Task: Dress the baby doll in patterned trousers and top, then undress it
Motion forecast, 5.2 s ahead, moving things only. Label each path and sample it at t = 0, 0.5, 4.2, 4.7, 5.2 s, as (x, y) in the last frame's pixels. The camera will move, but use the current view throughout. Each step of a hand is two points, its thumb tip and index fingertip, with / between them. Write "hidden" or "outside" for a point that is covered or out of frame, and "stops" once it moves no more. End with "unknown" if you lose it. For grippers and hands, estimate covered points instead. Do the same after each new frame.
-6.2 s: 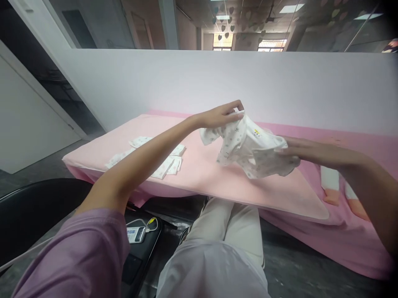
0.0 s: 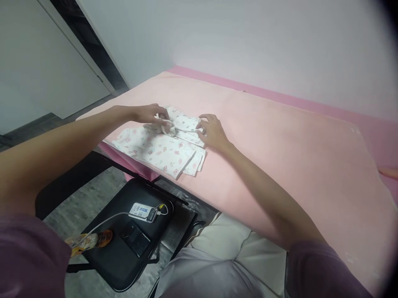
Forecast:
black smartphone: (135, 238) (135, 238) (134, 246) (133, 244) (177, 233)
left hand: (168, 126)/(167, 121) (156, 113)/(153, 114) (136, 231)/(128, 241) (149, 237)/(128, 243) (187, 232)/(171, 222)
right hand: (198, 131)/(196, 130) (193, 128)/(194, 122) (235, 244)/(232, 238) (231, 240)/(228, 233) (186, 222)/(187, 215)

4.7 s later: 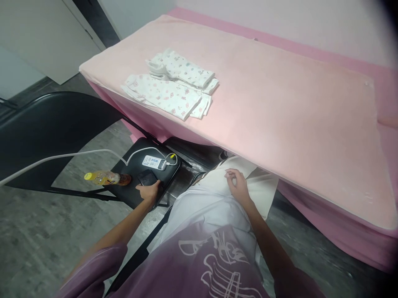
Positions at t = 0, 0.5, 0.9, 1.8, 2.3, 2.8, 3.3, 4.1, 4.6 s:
white baby top with pink print: (163, 94) (163, 94) (163, 94) (163, 94) (163, 94) (163, 94) (157, 93) (118, 43) (255, 149)
black smartphone: (147, 179) (183, 166) (190, 163) (186, 163) (149, 186) (144, 182) stops
left hand: (159, 180)/(143, 183) (192, 174)/(178, 167) (197, 171)/(184, 163) (194, 172)/(181, 165) (161, 187)/(145, 190) (142, 181)/(138, 185) (186, 195)/(189, 195) (178, 135)/(182, 133) unknown
right hand: (228, 176)/(226, 172) (190, 166)/(191, 162) (192, 164)/(195, 161) (204, 157)/(203, 158) (204, 159)/(203, 160) (175, 141)/(173, 143) (157, 106)/(158, 91) (142, 30)/(158, 45) (269, 201)/(277, 201)

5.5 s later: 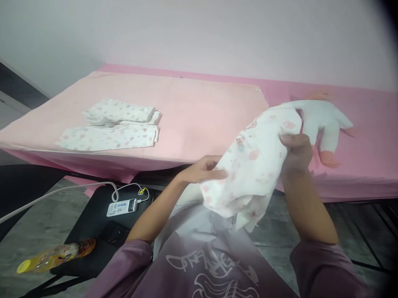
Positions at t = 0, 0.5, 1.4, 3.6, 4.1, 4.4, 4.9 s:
white baby top with pink print: (252, 166) (236, 176) (235, 212) (219, 115) stops
left hand: (225, 170)/(235, 165) (235, 163)/(239, 176) (250, 250)/(236, 201) (177, 91)/(173, 89) (202, 104)/(200, 99) (220, 101)/(218, 100) (227, 99)/(222, 101)
right hand: (273, 134)/(272, 143) (236, 173)/(239, 174) (235, 201)/(228, 208) (261, 97)/(263, 96) (226, 116)/(225, 108) (217, 125)/(222, 125) (233, 111)/(235, 114)

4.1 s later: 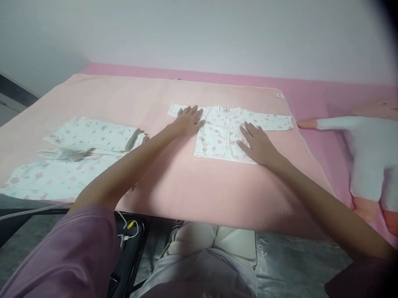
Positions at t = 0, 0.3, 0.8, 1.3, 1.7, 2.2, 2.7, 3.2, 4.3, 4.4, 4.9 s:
white baby top with pink print: (228, 132) (228, 134) (231, 135) (233, 136) (234, 136) (235, 132) (230, 132) (229, 133) (230, 147) stops
left hand: (205, 122)/(203, 111) (229, 117)/(227, 114) (240, 112)/(232, 115) (253, 123)/(254, 116) (242, 118)/(239, 107) (228, 124)/(226, 120) (207, 99)/(204, 108) (213, 114)/(212, 102) (186, 290)/(194, 264) (190, 289)/(200, 264) (213, 272)/(214, 262)
right hand: (238, 143)/(237, 128) (225, 156)/(232, 155) (250, 140)/(253, 144) (260, 154)/(254, 136) (255, 152)/(251, 153) (215, 148)/(231, 151) (185, 139)/(190, 135) (186, 160)/(178, 143) (206, 257)/(194, 243) (204, 243)/(194, 230) (206, 223)/(197, 214)

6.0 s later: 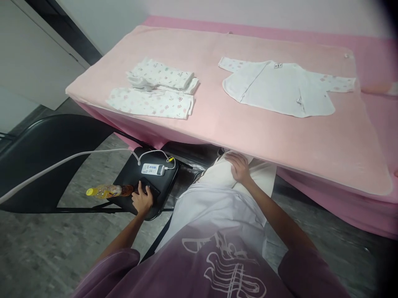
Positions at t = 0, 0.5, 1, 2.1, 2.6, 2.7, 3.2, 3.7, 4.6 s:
black smartphone: (149, 190) (144, 188) (158, 185) (222, 169) stops
left hand: (148, 186)/(139, 184) (154, 184)/(135, 193) (167, 189)/(155, 189) (212, 166)/(213, 166) stops

